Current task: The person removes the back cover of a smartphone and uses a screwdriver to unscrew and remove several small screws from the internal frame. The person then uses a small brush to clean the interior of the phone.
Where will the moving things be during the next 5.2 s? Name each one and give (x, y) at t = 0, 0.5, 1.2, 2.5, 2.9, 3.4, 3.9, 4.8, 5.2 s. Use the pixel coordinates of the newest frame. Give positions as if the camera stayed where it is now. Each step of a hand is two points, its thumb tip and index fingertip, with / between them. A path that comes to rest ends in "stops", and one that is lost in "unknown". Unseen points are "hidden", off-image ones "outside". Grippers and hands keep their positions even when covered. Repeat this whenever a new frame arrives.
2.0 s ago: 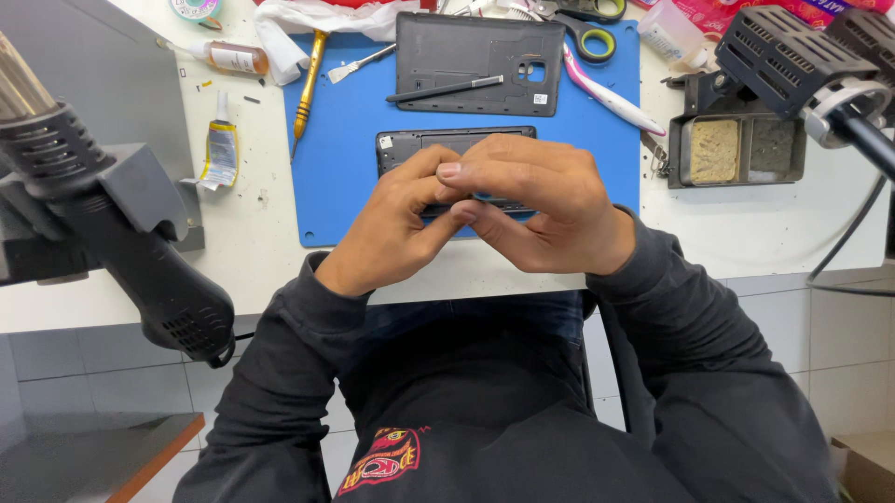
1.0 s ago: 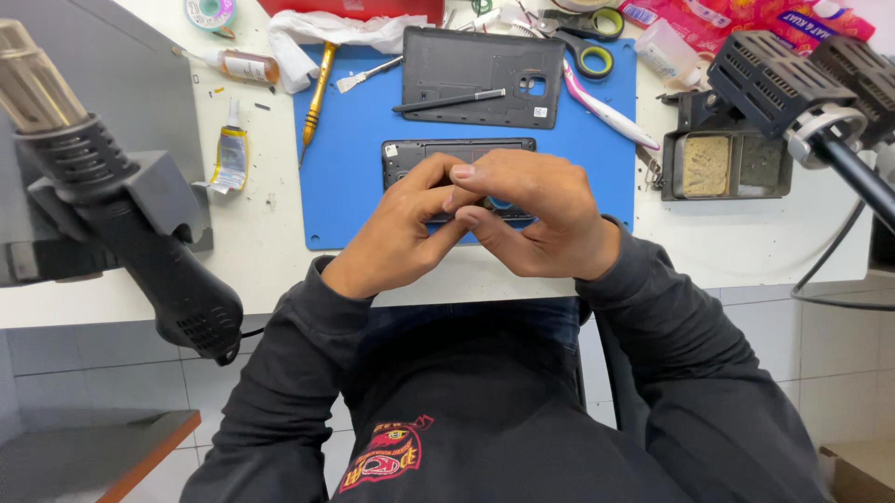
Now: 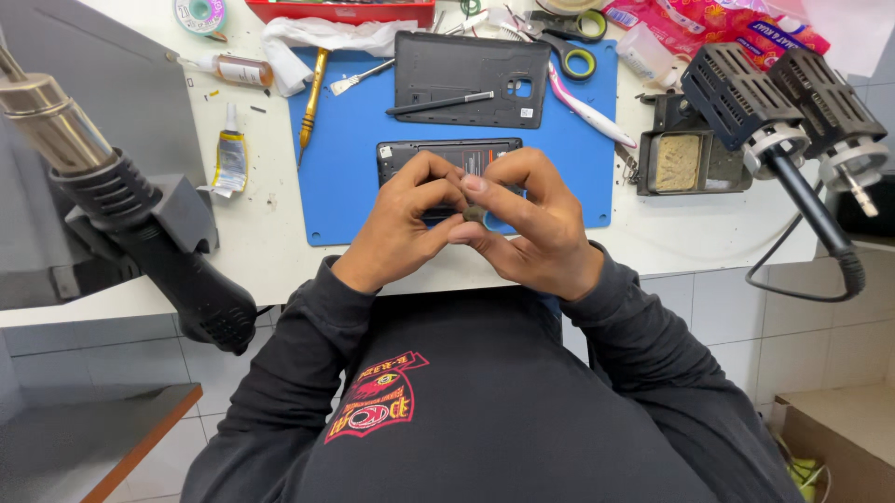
green precision screwdriver with blue cap: (487, 218) (465, 207) (479, 204) (536, 144) (546, 140) (532, 140) (532, 136) (443, 200) (431, 205)
left hand: (468, 212)/(461, 212) (427, 226)/(392, 149) (422, 226)/(383, 144) (451, 204)/(438, 225) (436, 204)/(440, 226) (440, 200)/(441, 226) (470, 191)/(464, 197) (360, 178)/(383, 158) (356, 196)/(382, 165)
right hand: (457, 226)/(467, 178) (470, 213)/(457, 193) (473, 213)/(478, 165) (543, 129)/(583, 75) (552, 124)/(589, 73) (532, 123)/(560, 76) (533, 121)/(563, 71) (426, 213)/(428, 181) (412, 256)/(389, 267)

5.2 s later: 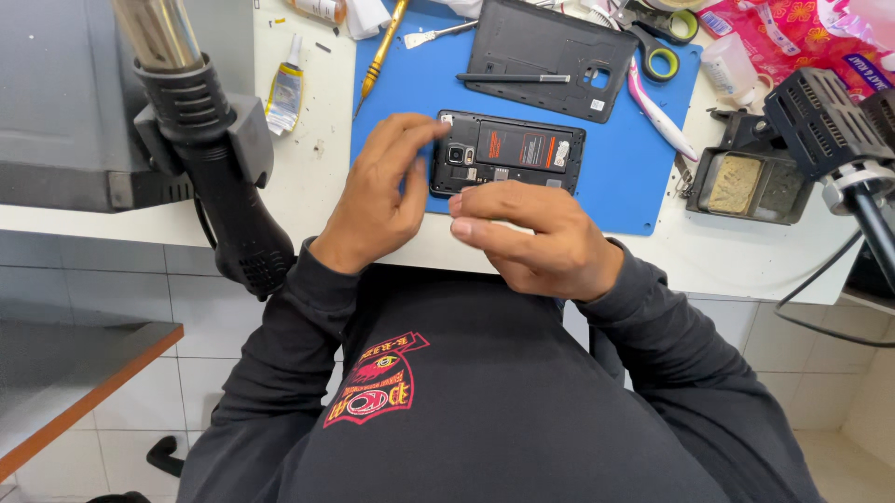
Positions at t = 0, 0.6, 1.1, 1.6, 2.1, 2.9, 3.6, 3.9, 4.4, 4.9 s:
green precision screwdriver with blue cap: (503, 179) (489, 183) (496, 206) (491, 210) (471, 211) (507, 209) (549, 145) (561, 134) (568, 135) (558, 128)
left hand: (414, 158)/(450, 129) (471, 189)/(474, 190) (467, 194)/(473, 199) (484, 202)/(468, 214) (473, 191)/(475, 195) (481, 195)/(476, 196) (460, 178)/(464, 166) (461, 185)/(456, 180) (456, 174)/(449, 194) (450, 174)/(453, 197)
right hand: (472, 229)/(454, 235) (498, 216)/(477, 196) (477, 217)/(470, 191) (466, 212)/(461, 175) (445, 211)/(444, 168) (455, 205)/(447, 166) (523, 146)/(542, 98) (545, 127)/(565, 82) (553, 126)/(575, 82) (544, 115)/(557, 80)

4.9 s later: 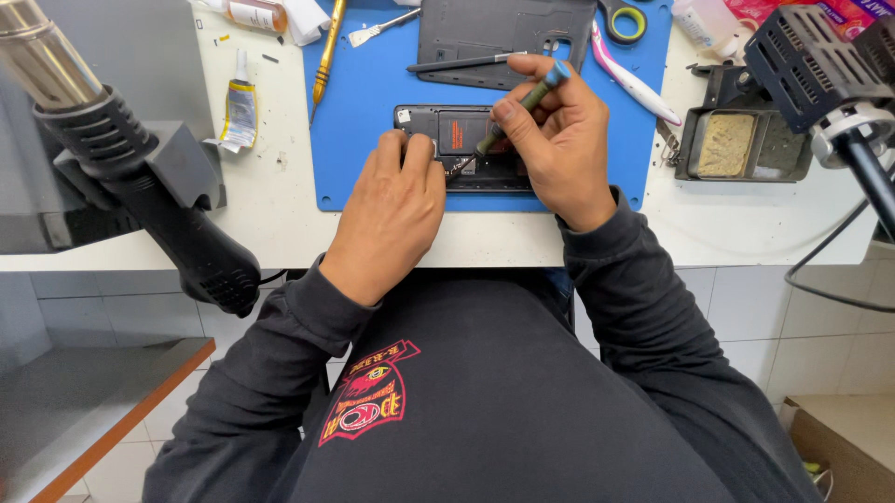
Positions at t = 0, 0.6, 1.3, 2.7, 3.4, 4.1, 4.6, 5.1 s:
green precision screwdriver with blue cap: (516, 115) (519, 121) (502, 138) (399, 220) (399, 208) (436, 187) (443, 177) (422, 179)
left hand: (414, 175)/(422, 198) (400, 182)/(416, 190) (420, 171)/(416, 185) (422, 187)/(438, 185) (427, 180)/(432, 189) (453, 208)/(418, 126) (436, 196)/(400, 113) (434, 190)/(403, 120)
right hand: (499, 103)/(509, 63) (499, 115)/(517, 67) (483, 136)/(502, 80) (426, 218)/(392, 208) (398, 206)/(385, 177) (438, 191)/(424, 170) (438, 178)/(434, 148) (406, 201)/(400, 150)

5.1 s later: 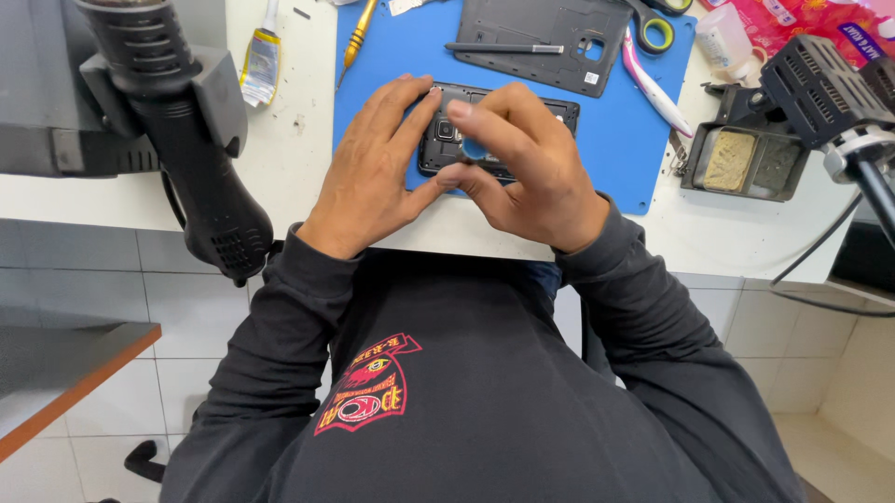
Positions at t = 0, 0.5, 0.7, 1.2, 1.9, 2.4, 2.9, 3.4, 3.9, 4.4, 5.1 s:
green precision screwdriver with blue cap: (471, 148) (478, 124) (502, 106) (535, 80) (538, 79) (538, 71) (487, 103) (444, 148) (443, 144) (437, 167) (425, 166)
left hand: (462, 169)/(439, 94) (456, 175)/(442, 98) (459, 180)/(445, 106) (454, 162)/(439, 170) (425, 152)/(438, 172) (476, 142)/(472, 146) (392, 115)/(411, 104) (394, 117)/(413, 105) (411, 156)/(424, 127) (435, 165)/(447, 152) (440, 159)/(442, 167)
right hand: (447, 172)/(459, 113) (474, 142)/(491, 74) (497, 129)/(541, 45) (536, 76)/(596, 1) (534, 73)/(601, 1) (525, 74)/outside (467, 126)/(521, 54) (424, 165)/(443, 123) (443, 142)/(428, 128) (440, 151)/(397, 151) (422, 150)/(388, 151)

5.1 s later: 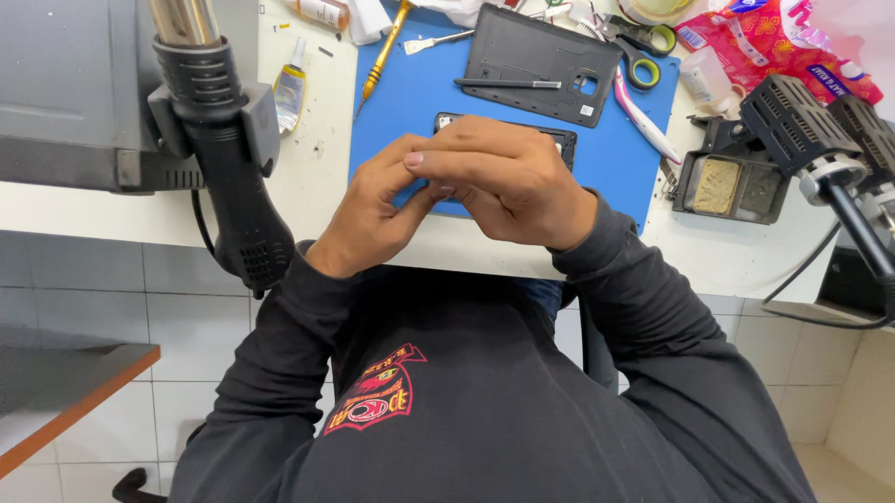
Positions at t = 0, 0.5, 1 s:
green precision screwdriver with blue cap: (439, 183) (430, 166) (442, 181)
left hand: (450, 180)/(452, 186) (450, 182)/(438, 163) (451, 187)/(454, 184)
right hand: (437, 169)/(407, 169) (423, 199)/(404, 176) (446, 175)/(416, 157)

